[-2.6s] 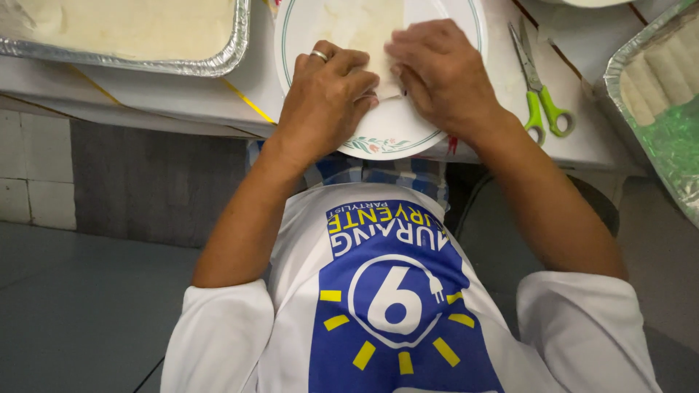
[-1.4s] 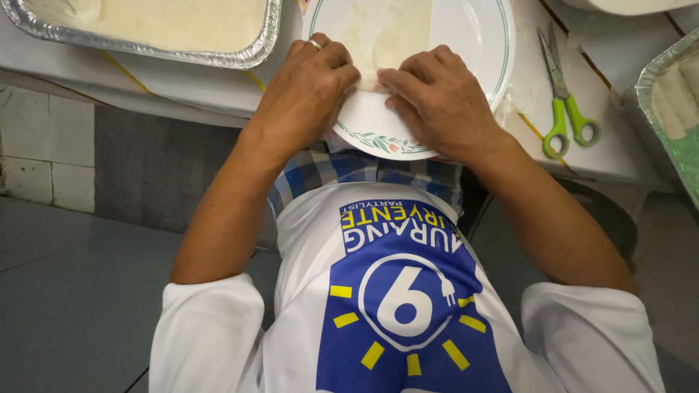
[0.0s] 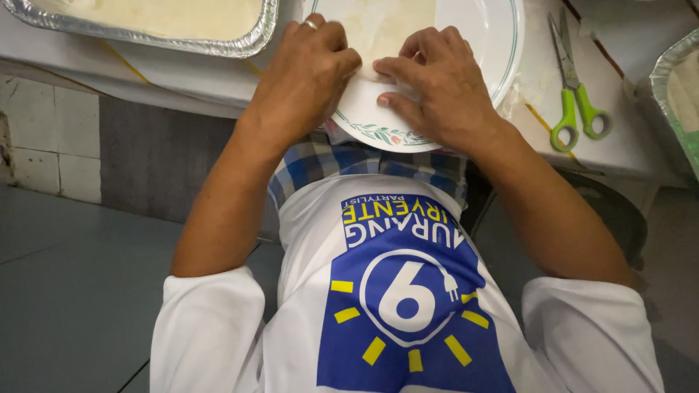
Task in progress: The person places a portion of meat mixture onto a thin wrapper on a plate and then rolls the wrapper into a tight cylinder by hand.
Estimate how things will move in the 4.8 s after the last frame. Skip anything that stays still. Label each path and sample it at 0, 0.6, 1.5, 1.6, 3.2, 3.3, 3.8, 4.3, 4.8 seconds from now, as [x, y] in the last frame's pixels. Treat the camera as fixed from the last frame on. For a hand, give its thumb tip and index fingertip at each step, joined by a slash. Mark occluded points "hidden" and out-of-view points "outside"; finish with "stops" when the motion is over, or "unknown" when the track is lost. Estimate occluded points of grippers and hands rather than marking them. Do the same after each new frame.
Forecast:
thin spring roll wrapper with meat filling: [388, 27] [386, 26] [398, 34] [397, 33] [403, 38] [402, 38] [403, 33] stops
left hand: [353, 60]/[343, 71] [352, 61]/[352, 58] [368, 69]/[381, 52] [368, 69]/[382, 54] [381, 107]/[394, 69] [381, 108]/[394, 69] [381, 110]/[396, 72] [385, 114]/[398, 75] [384, 115]/[400, 73]
right hand: [385, 98]/[380, 63] [388, 92]/[380, 60] [385, 93]/[381, 41] [387, 97]/[381, 42] [394, 6]/[427, 20] [394, 6]/[426, 18] outside [404, 33]/[392, 13] [408, 32]/outside

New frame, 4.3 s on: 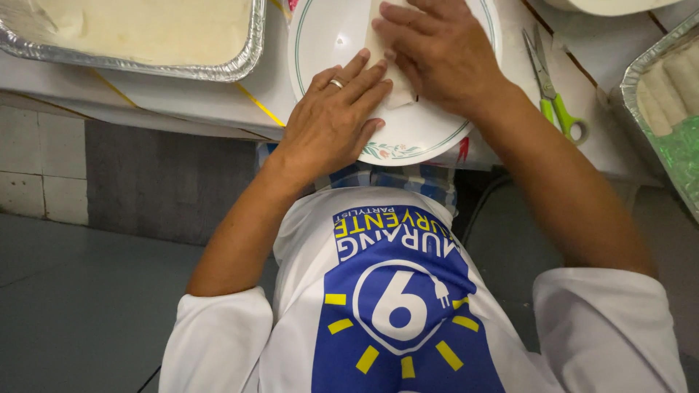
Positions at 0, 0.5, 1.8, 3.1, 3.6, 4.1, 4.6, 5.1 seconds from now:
right hand: [391, 47]/[378, 29] [394, 46]/[375, 15] [390, 77]/[379, 23] outside unknown

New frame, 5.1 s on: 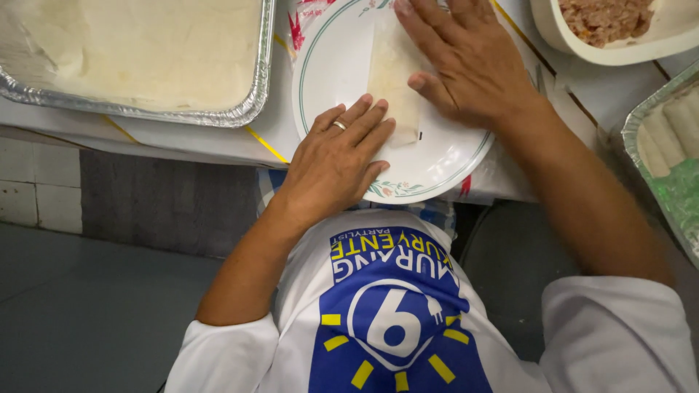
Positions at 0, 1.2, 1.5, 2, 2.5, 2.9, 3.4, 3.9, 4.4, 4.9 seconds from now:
left hand: [381, 165]/[390, 123] [380, 162]/[390, 122] [379, 163]/[391, 121] [379, 161]/[389, 121] [381, 158]/[390, 106] [370, 161]/[383, 88] [358, 154]/[382, 94] [368, 134]/[382, 119] [372, 131]/[382, 118] [365, 149]/[376, 80]
right hand: [407, 79]/[399, 5] [402, 112]/[390, 41] [392, 89]/[379, 27] [424, 142]/[417, 72] [410, 170]/[399, 113] [392, 147]/[388, 117] [370, 130]/[372, 122] [397, 135]/[397, 123] [388, 134]/[390, 123] [366, 132]/[367, 121]

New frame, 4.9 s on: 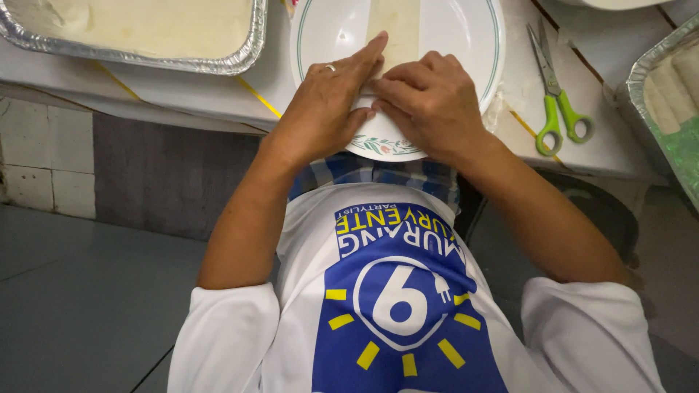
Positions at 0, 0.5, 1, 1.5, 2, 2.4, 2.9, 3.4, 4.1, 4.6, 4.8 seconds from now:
thin spring roll wrapper with meat filling: [395, 36] [395, 33] [395, 26] [394, 37] [394, 36] [394, 37] [395, 38] [395, 40] [487, 88] [407, 49] [401, 53]
left hand: [372, 114]/[384, 37] [364, 110]/[385, 38] [368, 99]/[384, 44] [364, 109]/[385, 44] [360, 96]/[384, 42] [358, 102]/[385, 50] [369, 96]/[388, 85] [375, 91]/[388, 73] [462, 140]/[467, 134] [393, 96]/[387, 89] [391, 94]/[386, 86]
right hand: [373, 94]/[375, 81] [373, 85]/[368, 82] [362, 95]/[364, 85] [396, 90]/[395, 67] [368, 94]/[373, 80] [368, 107]/[379, 72] [398, 101]/[400, 76] [401, 98]/[401, 81] [468, 148]/[476, 135] [408, 101]/[409, 87] [402, 108]/[405, 87]

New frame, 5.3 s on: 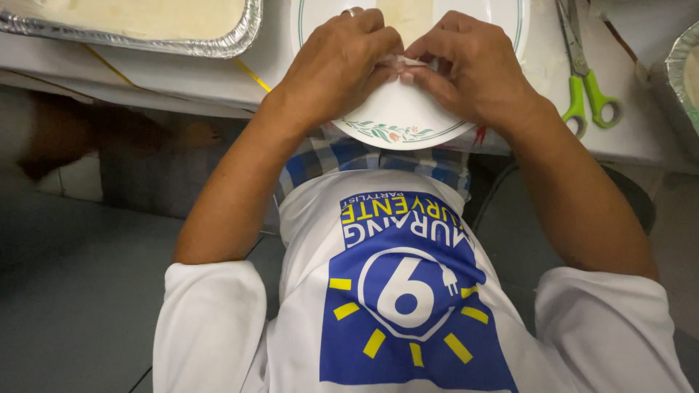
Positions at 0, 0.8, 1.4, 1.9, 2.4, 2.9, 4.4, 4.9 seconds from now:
thin spring roll wrapper with meat filling: [406, 24] outside outside outside outside outside outside outside
left hand: [394, 66]/[386, 55] [385, 46]/[395, 26] [376, 38]/[381, 20] [377, 33]/[382, 30] [376, 40]/[386, 20] [386, 34]/[391, 29] [368, 29]/[372, 15] [375, 27]/[379, 21]
right hand: [406, 75]/[411, 52] [417, 55]/[425, 32] [428, 39]/[423, 20] [439, 40]/[433, 22] [425, 42]/[418, 32] [425, 43]/[422, 32] [439, 35]/outside [418, 36]/[414, 20]

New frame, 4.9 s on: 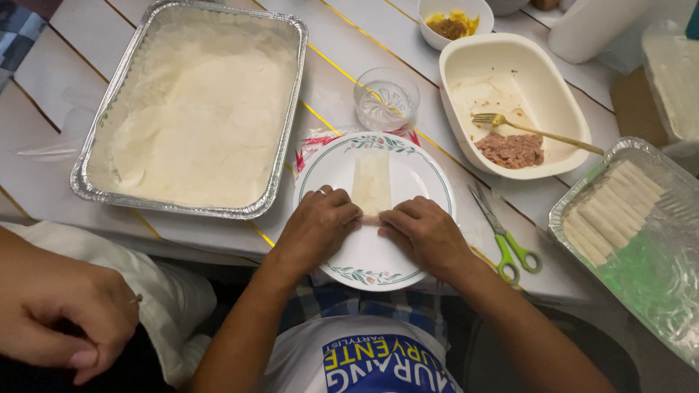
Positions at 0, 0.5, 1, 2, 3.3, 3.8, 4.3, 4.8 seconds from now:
right hand: [385, 226]/[382, 217] [383, 223]/[379, 215] [381, 223]/[379, 217] [386, 225]/[381, 215] [395, 207]/[387, 201] [387, 219]/[380, 212] [386, 220]/[380, 211] [387, 214]/[381, 208]

